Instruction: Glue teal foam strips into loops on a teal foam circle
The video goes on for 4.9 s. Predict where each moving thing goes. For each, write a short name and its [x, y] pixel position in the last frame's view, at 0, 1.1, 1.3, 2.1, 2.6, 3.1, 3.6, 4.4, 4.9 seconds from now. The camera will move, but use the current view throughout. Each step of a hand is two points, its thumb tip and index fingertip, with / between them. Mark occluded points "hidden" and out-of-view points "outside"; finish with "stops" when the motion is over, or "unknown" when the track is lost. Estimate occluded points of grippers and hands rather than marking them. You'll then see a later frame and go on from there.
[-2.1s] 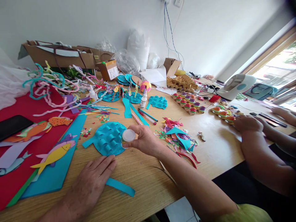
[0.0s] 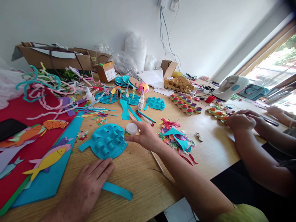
glue bottle with yellow label: [130, 131] [129, 132] [130, 133] [128, 133] [129, 135] [125, 140] [123, 142] [123, 141] [119, 143]
right hand: [123, 138]/[128, 135] [122, 139]/[129, 135] [122, 140]/[128, 136] [122, 141]/[129, 136] [122, 141]/[129, 137] [118, 150]/[124, 142] [117, 151]/[123, 142] [117, 150]/[123, 144] [111, 154]/[118, 146]

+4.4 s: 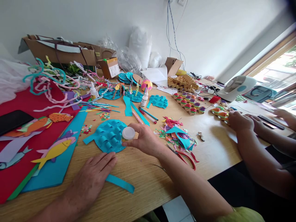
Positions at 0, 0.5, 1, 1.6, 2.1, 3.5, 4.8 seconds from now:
glue bottle with yellow label: [127, 136] [123, 137] [123, 139] [138, 128] [147, 134] [142, 140] [145, 138]
right hand: [121, 144]/[127, 138] [115, 148]/[121, 140] [115, 149]/[121, 141] [141, 124]/[142, 124] [148, 132]/[151, 129] [141, 145]/[143, 139] [147, 143]/[145, 135]

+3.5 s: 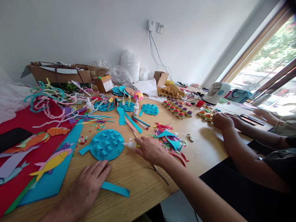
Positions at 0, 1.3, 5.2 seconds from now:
glue bottle with yellow label: [135, 145] [137, 142] [147, 115]
right hand: [134, 149]/[136, 144] [139, 147]/[137, 140] [146, 118]/[144, 119]

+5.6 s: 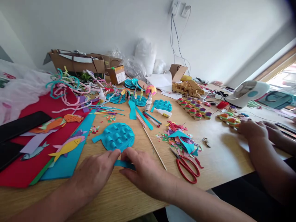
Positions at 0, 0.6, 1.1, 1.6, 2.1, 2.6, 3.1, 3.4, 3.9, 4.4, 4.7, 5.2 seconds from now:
teal foam strip: [122, 163] [131, 158] [129, 156] [141, 142] [132, 140] [141, 135] [135, 140] stops
left hand: [111, 160]/[120, 158] [112, 160]/[115, 158] [116, 158]/[121, 163] [107, 156]/[113, 153] [100, 165]/[115, 160] [100, 167]/[115, 162] [102, 166]/[117, 158] [106, 163]/[120, 155] [109, 161]/[121, 155] [110, 162]/[120, 155] [109, 161]/[121, 154] [110, 159]/[121, 154]
right hand: [121, 174]/[120, 164] [142, 151]/[147, 158] [130, 188]/[125, 168] [132, 146]/[134, 150] [124, 148]/[128, 152] [134, 140]/[138, 146] [128, 145]/[132, 151] [128, 145]/[133, 150] [129, 145]/[131, 149] stops

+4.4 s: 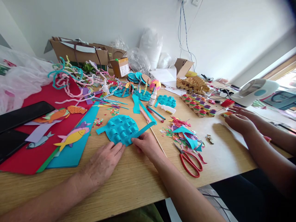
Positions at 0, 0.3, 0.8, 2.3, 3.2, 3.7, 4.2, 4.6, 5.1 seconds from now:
left hand: [114, 154]/[125, 148] [114, 153]/[125, 147] [115, 151]/[126, 147] [122, 142]/[129, 143] [127, 142]/[133, 140] [127, 143]/[132, 141] [127, 143]/[132, 141] [128, 144]/[132, 142] [127, 143]/[133, 139]
right hand: [132, 140]/[135, 144] [132, 140]/[134, 143] [132, 139]/[135, 143] [134, 136]/[135, 138] [135, 137]/[133, 137] [135, 137]/[133, 136] [136, 132]/[137, 133] [140, 131]/[140, 131] [141, 134]/[140, 127]

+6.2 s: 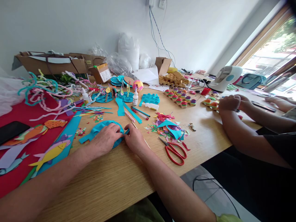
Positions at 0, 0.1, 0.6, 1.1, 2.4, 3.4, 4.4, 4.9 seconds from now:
teal foam strip: [126, 133] [126, 133] [126, 133] [126, 133] [122, 137] [123, 136] [122, 137] [120, 138]
left hand: [119, 136]/[124, 138] [118, 136]/[124, 139] [118, 138]/[122, 140] [117, 138]/[123, 139] [115, 131]/[122, 134] [95, 159]/[109, 151] [94, 160]/[108, 150] [96, 156]/[109, 149]
right hand: [126, 135]/[124, 130] [126, 136]/[124, 129] [126, 135]/[124, 129] [126, 136]/[124, 129] [129, 136]/[123, 135] [129, 142]/[120, 141] [128, 141]/[120, 137] [123, 147]/[115, 146]

